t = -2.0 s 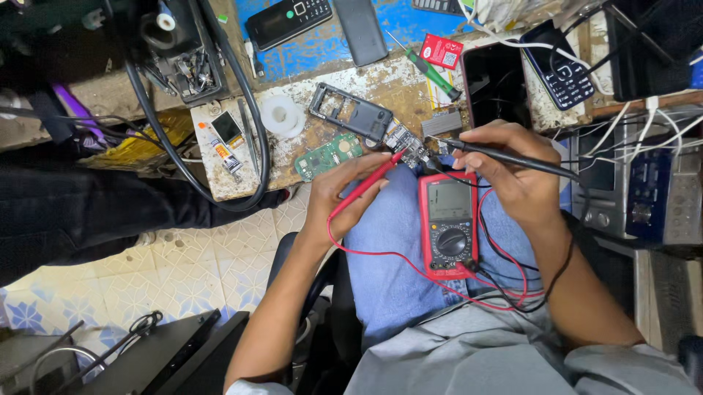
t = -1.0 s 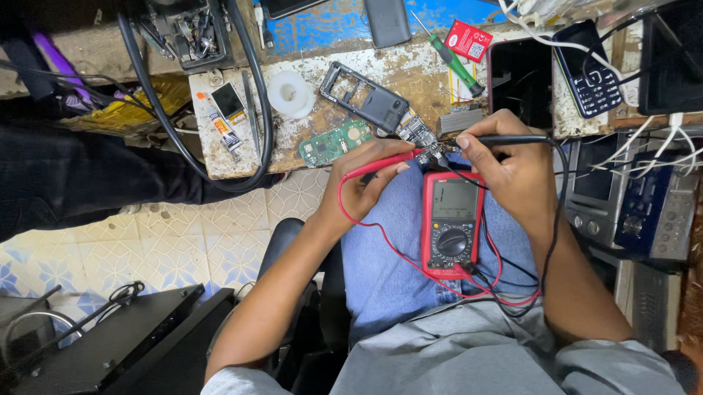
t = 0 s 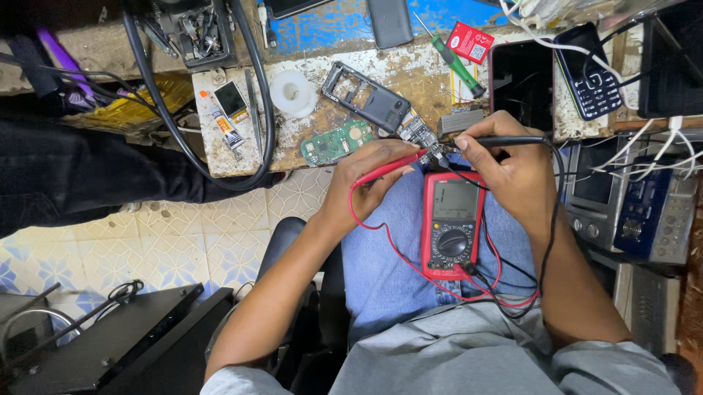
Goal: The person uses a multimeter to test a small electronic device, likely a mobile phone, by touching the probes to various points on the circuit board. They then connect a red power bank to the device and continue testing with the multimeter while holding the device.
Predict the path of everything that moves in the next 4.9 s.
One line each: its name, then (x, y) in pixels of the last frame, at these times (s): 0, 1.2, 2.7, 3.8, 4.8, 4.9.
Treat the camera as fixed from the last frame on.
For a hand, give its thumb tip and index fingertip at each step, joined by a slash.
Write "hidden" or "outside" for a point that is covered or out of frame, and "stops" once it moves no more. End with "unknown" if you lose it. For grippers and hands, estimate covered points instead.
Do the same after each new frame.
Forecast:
red multimeter probe: (389, 168) (448, 289) (566, 301) (472, 272) (392, 172) (393, 173)
black multimeter probe: (503, 140) (501, 292) (556, 315) (503, 282) (510, 145) (511, 145)
red digital multimeter: (451, 224) (451, 224) (473, 224) (457, 225) stops
left hand: (415, 175)/(423, 158) (461, 273)/(484, 262) (482, 259)/(465, 251) (490, 272)/(484, 251) (419, 174)/(422, 162) (420, 175)/(423, 163)
right hand: (464, 143)/(465, 145) (472, 278)/(476, 249) (534, 282)/(523, 283) (476, 287)/(479, 249) (476, 148)/(480, 150) (476, 147)/(479, 149)

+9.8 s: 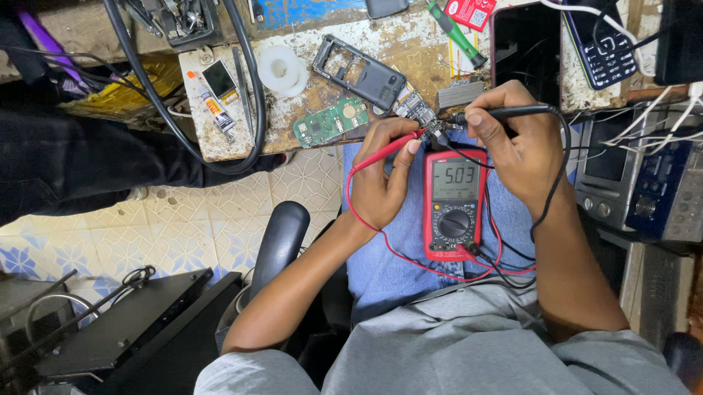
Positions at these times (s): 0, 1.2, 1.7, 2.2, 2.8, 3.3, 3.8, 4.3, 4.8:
red multimeter probe: (388, 149) (388, 149) (387, 149) (388, 148) (388, 149) (390, 162) (463, 264) (468, 254) (468, 254)
black multimeter probe: (510, 111) (510, 112) (509, 112) (509, 113) (509, 113) (514, 213) (423, 324) (417, 288) (417, 288)
left hand: (416, 148)/(418, 134) (416, 148)/(418, 134) (415, 148)/(417, 134) (416, 148)/(418, 134) (415, 148)/(417, 134) (422, 169)/(427, 152) (455, 315)/(476, 309) (447, 203)/(442, 195) (435, 160)/(421, 137)
right hand: (474, 114)/(472, 118) (472, 114)/(471, 116) (473, 114)/(473, 118) (473, 115)/(472, 117) (473, 116)/(472, 116) (482, 226)/(480, 218) (468, 376)/(448, 351) (447, 172)/(461, 159) (442, 164)/(452, 155)

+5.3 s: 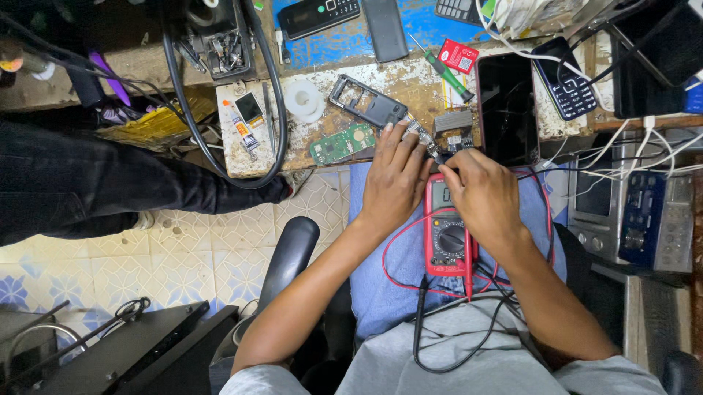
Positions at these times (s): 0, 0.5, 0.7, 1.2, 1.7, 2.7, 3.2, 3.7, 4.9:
black charging cable: (439, 159) (440, 159) (440, 159) (440, 160) (447, 170) (464, 211) (460, 211) (473, 225) (473, 225)
left hand: (435, 166)/(427, 151) (435, 166)/(427, 151) (435, 166)/(427, 151) (435, 166)/(427, 152) (435, 165)/(427, 151) (335, 141)/(348, 120) (311, 144)/(326, 122) (293, 141)/(285, 116) (428, 176)/(420, 152)
right hand: (442, 175)/(449, 172) (443, 175)/(449, 174) (445, 175)/(450, 174) (445, 176)/(449, 175) (455, 187)/(459, 186) (461, 228)/(473, 226) (458, 220)/(466, 215) (485, 171)/(482, 163) (468, 71)/(457, 50)

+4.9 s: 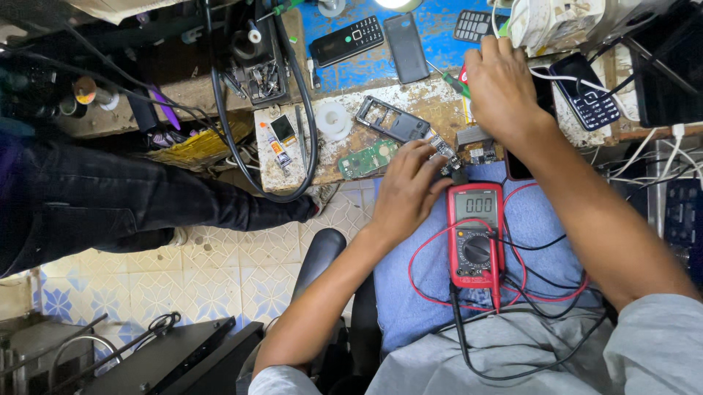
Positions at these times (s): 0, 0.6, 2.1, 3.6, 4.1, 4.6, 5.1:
red phone battery: (465, 74) (443, 118) (431, 152) (438, 151) (437, 146) stops
small phone circuit board: (444, 153) (435, 152) (435, 171) (431, 164) (434, 165) stops
left hand: (453, 187)/(444, 165) (430, 184)/(430, 176) (428, 162)/(422, 143) (423, 157)/(434, 135) (423, 157)/(426, 137) (435, 167)/(431, 133) (435, 171)/(428, 139)
right hand: (488, 89)/(476, 71) (454, 114)/(421, 116) (444, 190)/(430, 148) (444, 171)/(437, 155) (447, 162)/(437, 155) (443, 162)/(439, 156) (453, 164)/(441, 155)

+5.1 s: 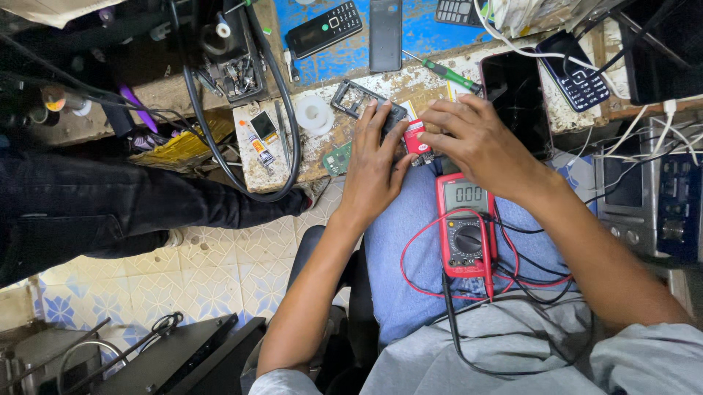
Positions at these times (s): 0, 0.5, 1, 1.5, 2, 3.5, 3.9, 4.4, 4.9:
black charging cable: (490, 218) (491, 215) (467, 186) (442, 161) stops
small phone circuit board: (422, 158) (426, 158) (429, 157) (435, 146) (433, 143) (433, 145) (428, 141) stops
left hand: (418, 163)/(410, 129) (417, 159)/(413, 133) (427, 176)/(419, 165) (433, 167)/(428, 157) (431, 164)/(429, 153) (411, 148)/(429, 130) (399, 141)/(414, 125) (400, 142)/(402, 116) (407, 148)/(418, 136)
right hand: (437, 154)/(424, 146) (498, 236)/(502, 222) (473, 202)/(472, 196) (453, 175)/(459, 182) (447, 172)/(456, 180) (450, 172)/(456, 176) stops

